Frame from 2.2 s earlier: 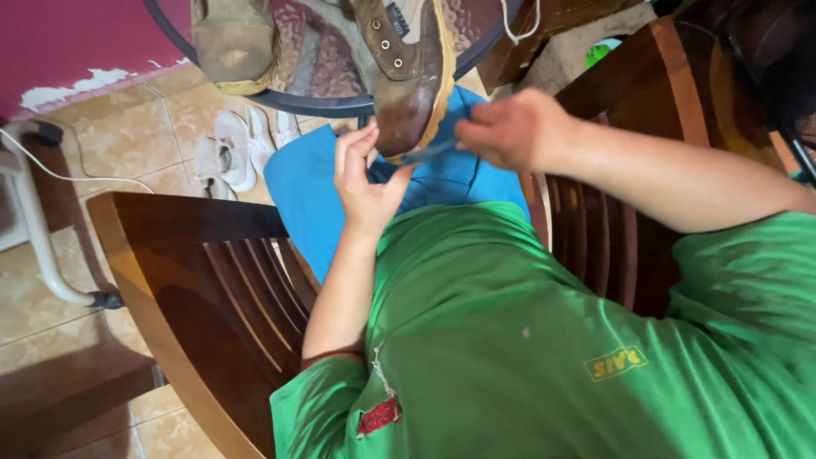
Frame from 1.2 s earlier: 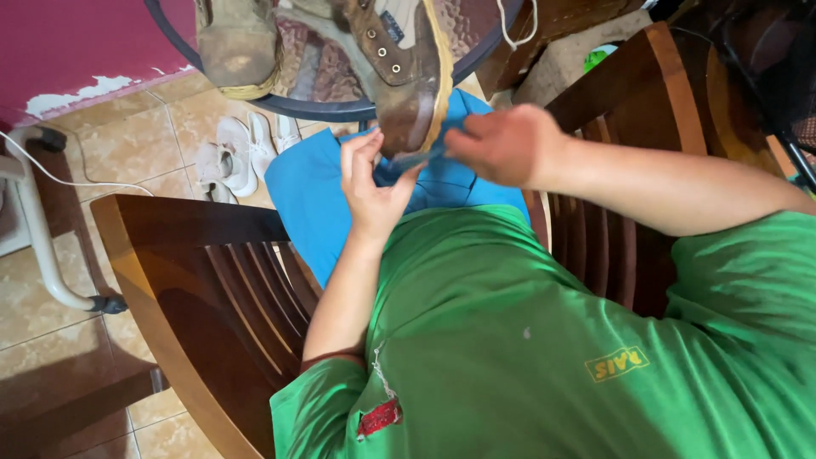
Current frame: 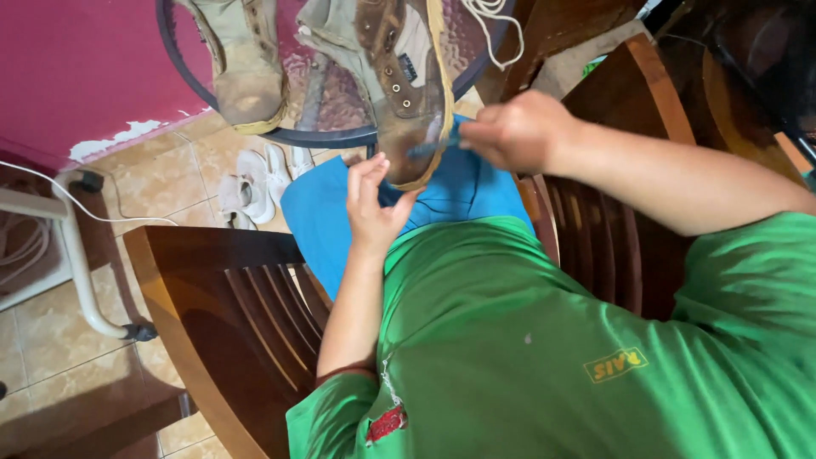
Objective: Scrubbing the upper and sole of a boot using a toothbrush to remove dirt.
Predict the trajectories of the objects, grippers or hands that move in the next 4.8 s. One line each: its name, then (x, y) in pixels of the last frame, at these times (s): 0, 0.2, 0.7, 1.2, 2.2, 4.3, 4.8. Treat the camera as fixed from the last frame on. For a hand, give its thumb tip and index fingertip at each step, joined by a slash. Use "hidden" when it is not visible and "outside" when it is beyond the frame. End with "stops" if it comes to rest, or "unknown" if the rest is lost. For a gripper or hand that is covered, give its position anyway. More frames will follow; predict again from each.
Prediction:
worn brown boot with yellow sole: (389, 61) (390, 60) (393, 69) (394, 66) (422, 47) (391, 19) (391, 21)
blue toothbrush: (446, 145) (461, 90) (439, 157) (448, 124) (488, 41) hidden hidden
left hand: (422, 184)/(388, 165) (424, 181)/(391, 161) (426, 184)/(394, 164) (439, 165)/(403, 143) (463, 112)/(444, 76) (389, 72)/outside (386, 77)/(279, 10)
right hand: (470, 142)/(475, 136) (487, 98)/(494, 96) (461, 160)/(464, 153) (451, 153)/(454, 131) (463, 121)/(484, 58) unknown

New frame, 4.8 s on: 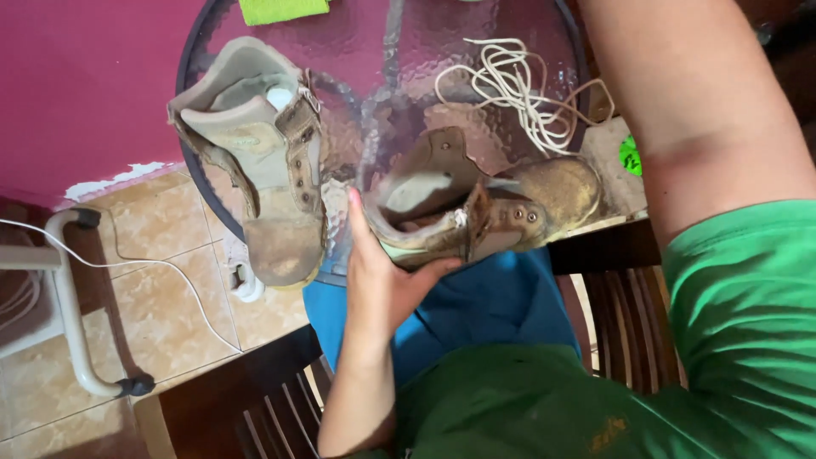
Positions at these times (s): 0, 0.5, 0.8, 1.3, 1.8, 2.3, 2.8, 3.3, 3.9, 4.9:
worn brown boot with yellow sole: (472, 207) (440, 225) (441, 243) (439, 240) (430, 234) (436, 237) (438, 239) (447, 247) (452, 249) (444, 238)
blue toothbrush: hidden hidden (551, 208) (555, 180) (491, 217) (512, 182) (516, 177) (544, 160) (557, 153) (603, 160)
left hand: (461, 265)/(340, 186) (434, 257)/(306, 211) (419, 269)/(291, 255) (411, 266)/(304, 255) (405, 266)/(298, 252) (410, 264)/(303, 251) (409, 262)/(304, 246) (421, 272)/(313, 254) (425, 277)/(322, 253) (410, 263)/(312, 243)

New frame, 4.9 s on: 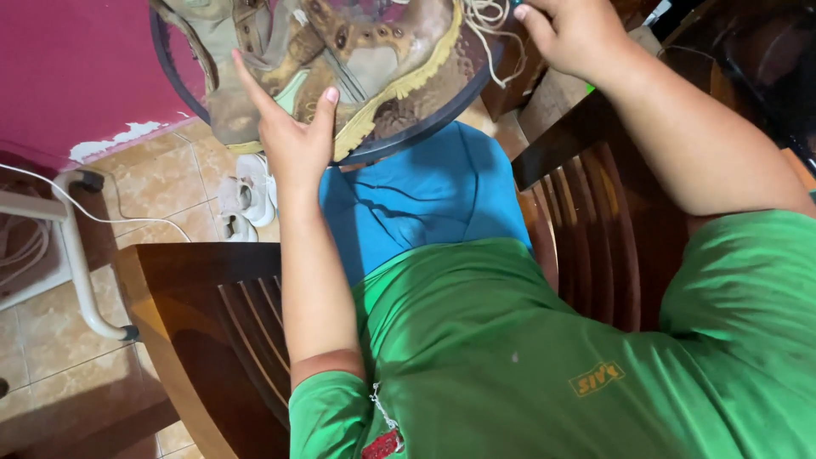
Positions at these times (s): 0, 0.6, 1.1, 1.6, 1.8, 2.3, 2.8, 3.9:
worn brown boot with yellow sole: (357, 61) (341, 54) (343, 50) (345, 53) (361, 54) (366, 55) (375, 58) (358, 50)
blue toothbrush: (514, 5) (426, 61) (458, 11) (423, 53) (458, 10) (451, 15) (425, 69) (453, 3)
left hand: (328, 88)/(230, 51) (315, 77)/(228, 71) (320, 83)/(236, 73) (326, 88)/(243, 77) (340, 92)/(252, 71) (345, 95)/(259, 71) (346, 94)/(259, 69) (331, 90)/(250, 65)
right hand: (517, 14)/(516, 8) (458, 69)/(453, 65) (467, 36)/(458, 27) (445, 70)/(446, 72) (470, 27)/(467, 18) (469, 31)/(469, 24) (460, 82)/(441, 68) (469, 36)/(469, 27)

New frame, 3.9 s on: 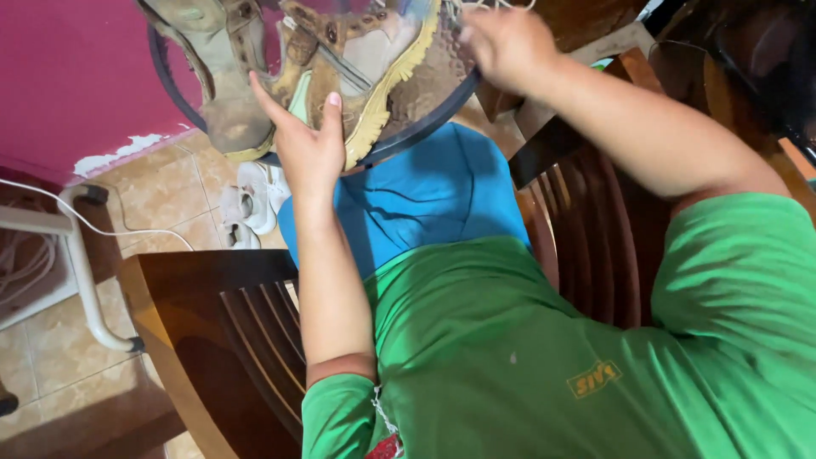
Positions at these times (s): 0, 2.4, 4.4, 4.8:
worn brown boot with yellow sole: (354, 61) (352, 74) (361, 78) (385, 87)
blue toothbrush: (446, 13) (473, 22) hidden (468, 41)
left hand: (329, 100)/(251, 79) (316, 98)/(245, 63) (332, 109)/(253, 80) (356, 121)/(278, 74)
right hand: (464, 44)/(463, 35) (484, 42)/(485, 50) unknown

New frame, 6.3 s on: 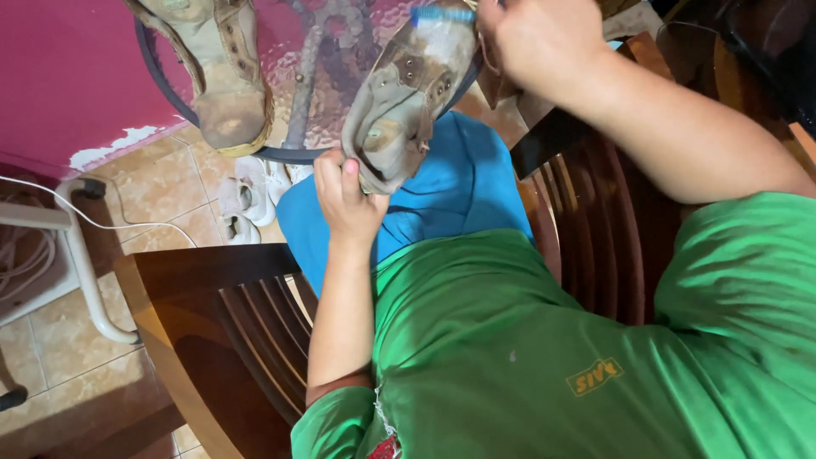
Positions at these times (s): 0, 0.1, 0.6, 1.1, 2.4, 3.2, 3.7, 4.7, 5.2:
worn brown boot with yellow sole: (405, 97) (401, 93) (404, 98) (393, 94) (373, 78) (340, 65) (345, 50) (332, 61) (333, 57)
blue toothbrush: (456, 15) (445, 28) (462, 8) (471, 14) (425, 79) (417, 76) (401, 90) (408, 81) (424, 31)
left hand: (377, 166)/(347, 165) (375, 163)/(344, 163) (380, 163)/(343, 167) (393, 155)/(309, 111) (356, 112)/(283, 98) (306, 103)/(253, 100) (320, 102)/(271, 105) (308, 102)/(269, 94) (306, 100)/(273, 94)
right hand: (497, 42)/(493, 28) (488, 57)/(483, 40) (490, 34)/(493, 26) (502, 28)/(510, 20) (459, 94)/(458, 88) (445, 94)/(441, 93) (444, 109)/(429, 97) (435, 99)/(420, 88) (452, 56)/(448, 38)

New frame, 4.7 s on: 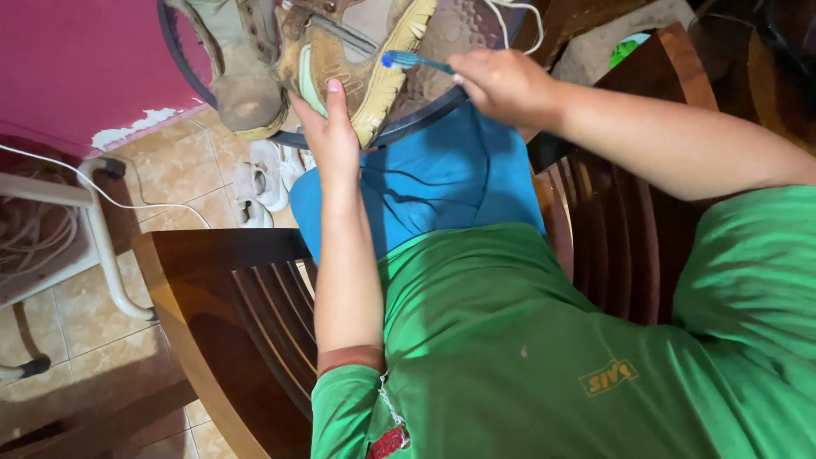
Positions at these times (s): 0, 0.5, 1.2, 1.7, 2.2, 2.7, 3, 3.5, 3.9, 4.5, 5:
worn brown boot with yellow sole: (354, 41) (355, 37) (358, 28) (339, 88) (335, 90) (333, 91) (343, 95) (338, 99) (339, 101) (344, 100) (347, 100)
blue toothbrush: (431, 64) (450, 12) (457, 2) (444, 42) (439, 44) (438, 40) (437, 48) (431, 67) (427, 89) (422, 104) (424, 105)
left hand: (329, 83)/(289, 74) (326, 81)/(293, 74) (332, 80)/(290, 76) (298, 145)/(272, 122) (332, 172)/(274, 146) (347, 166)/(303, 146) (348, 174)/(298, 152) (340, 181)/(290, 162) (341, 180)/(291, 160) (347, 180)/(294, 152) (349, 181)/(295, 149)
right hand: (458, 84)/(443, 72) (478, 39)/(475, 20) (490, 21)/(482, 11) (474, 56)/(474, 48) (469, 68)/(462, 57) (470, 59)/(462, 45) (468, 71)/(468, 79) (462, 84)/(457, 78) (460, 92)/(459, 84) stops

